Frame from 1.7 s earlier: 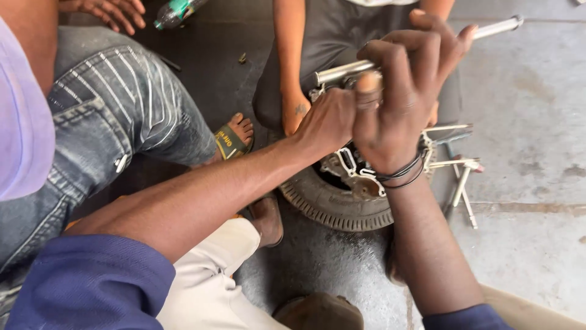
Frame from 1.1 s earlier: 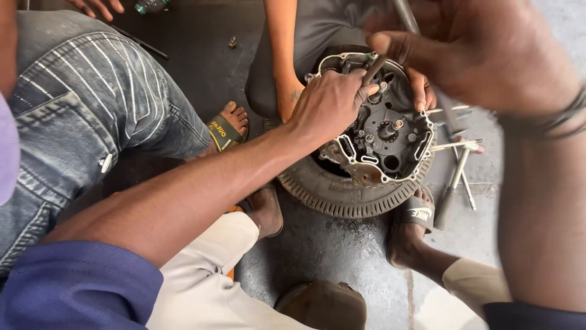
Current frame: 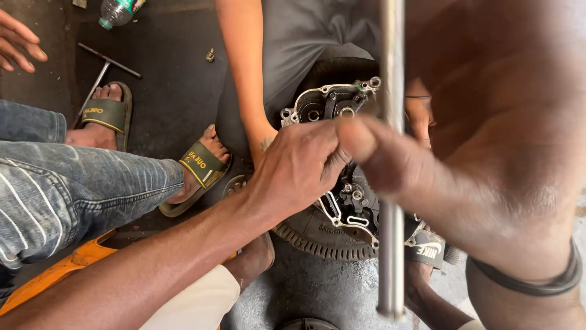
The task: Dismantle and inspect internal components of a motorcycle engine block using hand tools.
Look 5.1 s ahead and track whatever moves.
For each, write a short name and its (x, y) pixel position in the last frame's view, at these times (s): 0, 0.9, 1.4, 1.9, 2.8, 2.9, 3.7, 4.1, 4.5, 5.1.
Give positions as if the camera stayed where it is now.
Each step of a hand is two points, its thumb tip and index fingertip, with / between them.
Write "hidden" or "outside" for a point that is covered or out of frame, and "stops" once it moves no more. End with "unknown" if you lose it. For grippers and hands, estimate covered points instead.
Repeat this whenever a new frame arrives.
T-handle socket wrench: (392, 119) (305, 60) (378, 144) (408, 140) (412, 114) (407, 132) (405, 114) (370, 169) (361, 145) (381, 140)
left hand: (354, 147)/(342, 143) (366, 161)/(358, 132) (380, 148)/(354, 157) (388, 154)/(359, 159) (388, 146)/(356, 162) (393, 146)/(360, 165) (390, 136)/(371, 134) (378, 156)/(371, 149) (374, 139)/(361, 141) (375, 155)/(353, 158)
right hand: (373, 150)/(440, 11) (307, 86)/(332, 60) (328, 190)/(343, 170) (375, 194)/(360, 169) unknown

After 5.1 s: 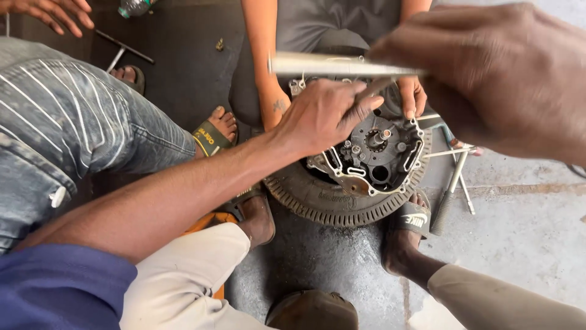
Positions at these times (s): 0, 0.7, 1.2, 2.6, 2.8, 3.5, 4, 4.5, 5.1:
T-handle socket wrench: (385, 79) (363, 74) (383, 64) (386, 86) (389, 74) (390, 51) (383, 99) (400, 33) (383, 56)
left hand: (378, 102)/(358, 111) (364, 100)/(357, 98) (371, 89)/(353, 103) (390, 99)/(367, 103) (388, 98)/(360, 107) (377, 89)/(352, 105) (365, 99)/(358, 100) (362, 116)/(352, 104) (368, 100)/(350, 105)
right hand: (418, 89)/(385, 50) (339, 111)/(388, 108) (398, 62)/(379, 46) (409, 86)/(397, 67) (412, 61)/(376, 40) (371, 86)/(387, 18) (412, 73)/(374, 68) (365, 140)/(400, 120) (410, 82)/(390, 9)

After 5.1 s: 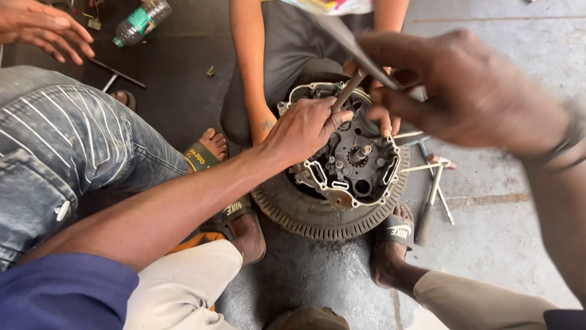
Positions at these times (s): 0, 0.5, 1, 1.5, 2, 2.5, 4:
T-handle socket wrench: (357, 77) (373, 67) (367, 66) (393, 79) (387, 76) (378, 67) (360, 69)
left hand: (348, 116)/(333, 121) (366, 102)/(354, 102) (370, 94)/(353, 96) (386, 107)/(369, 108) (382, 97)/(368, 97) (380, 87)/(360, 98) (362, 98)/(359, 79)

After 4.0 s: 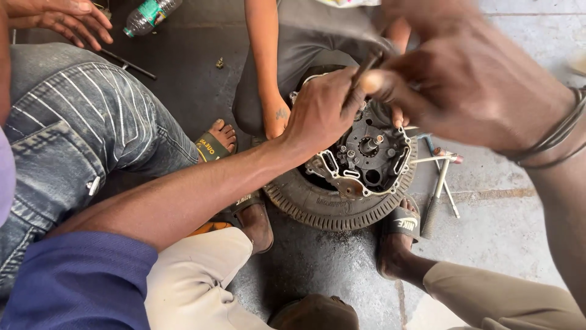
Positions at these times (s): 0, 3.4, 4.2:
T-handle socket wrench: (370, 62) (298, 70) (344, 262)
small dark bolt: hidden (433, 157) (449, 134)
left hand: (371, 91)/(367, 73) outside/(254, 16) (343, 272)/(326, 272)
right hand: (381, 80)/(390, 69) (439, 167)/(425, 167) (458, 143)/(449, 137)

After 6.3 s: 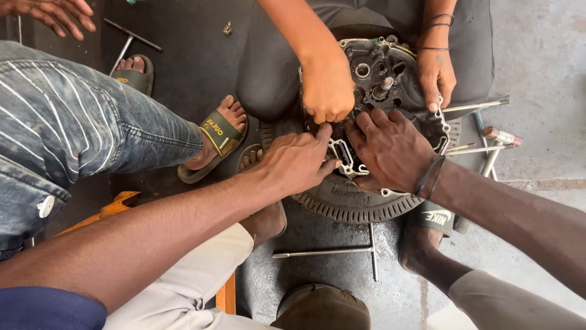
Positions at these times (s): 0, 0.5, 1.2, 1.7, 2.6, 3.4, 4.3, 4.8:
left hand: (335, 166)/(319, 138) (334, 154)/(323, 134) (331, 148)/(323, 138) (329, 149)/(321, 139) (335, 140)/(307, 139) (362, 198)/(328, 130) (355, 196)/(325, 134) (352, 192)/(326, 133)
right hand: (359, 186)/(353, 122) (353, 186)/(345, 114) (354, 186)/(341, 122) (350, 169)/(338, 112) (345, 155)/(348, 111) (352, 164)/(345, 115) (346, 114)/(331, 111) (341, 111)/(333, 108)

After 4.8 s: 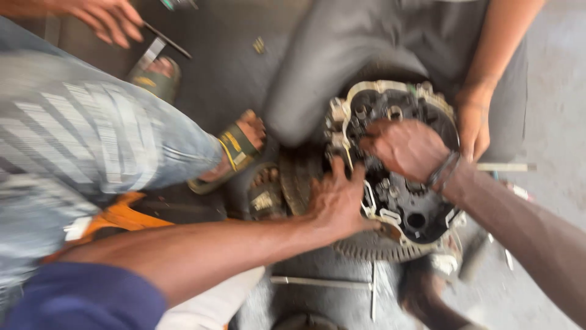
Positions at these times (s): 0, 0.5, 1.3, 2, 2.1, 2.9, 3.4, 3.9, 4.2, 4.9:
small metal engine pin: hidden (436, 57) (449, 38) hidden hidden hidden hidden hidden hidden hidden
left hand: (376, 229)/(355, 166) (380, 226)/(357, 166) (377, 231)/(366, 161) (386, 217)/(367, 154) (371, 167)/(338, 122) (353, 155)/(327, 120) (349, 159)/(317, 117) (350, 157)/(312, 113) (354, 152)/(317, 112) (354, 146)/(325, 109)
right hand: (375, 148)/(367, 143) (446, 64)/(422, 49) (456, 55)/(446, 15) (494, 157)/(491, 143) (503, 215)/(503, 184) (461, 231)/(466, 210) (463, 234)/(463, 212) (467, 232)/(469, 215) (469, 238)/(467, 215) (474, 235)/(473, 212)

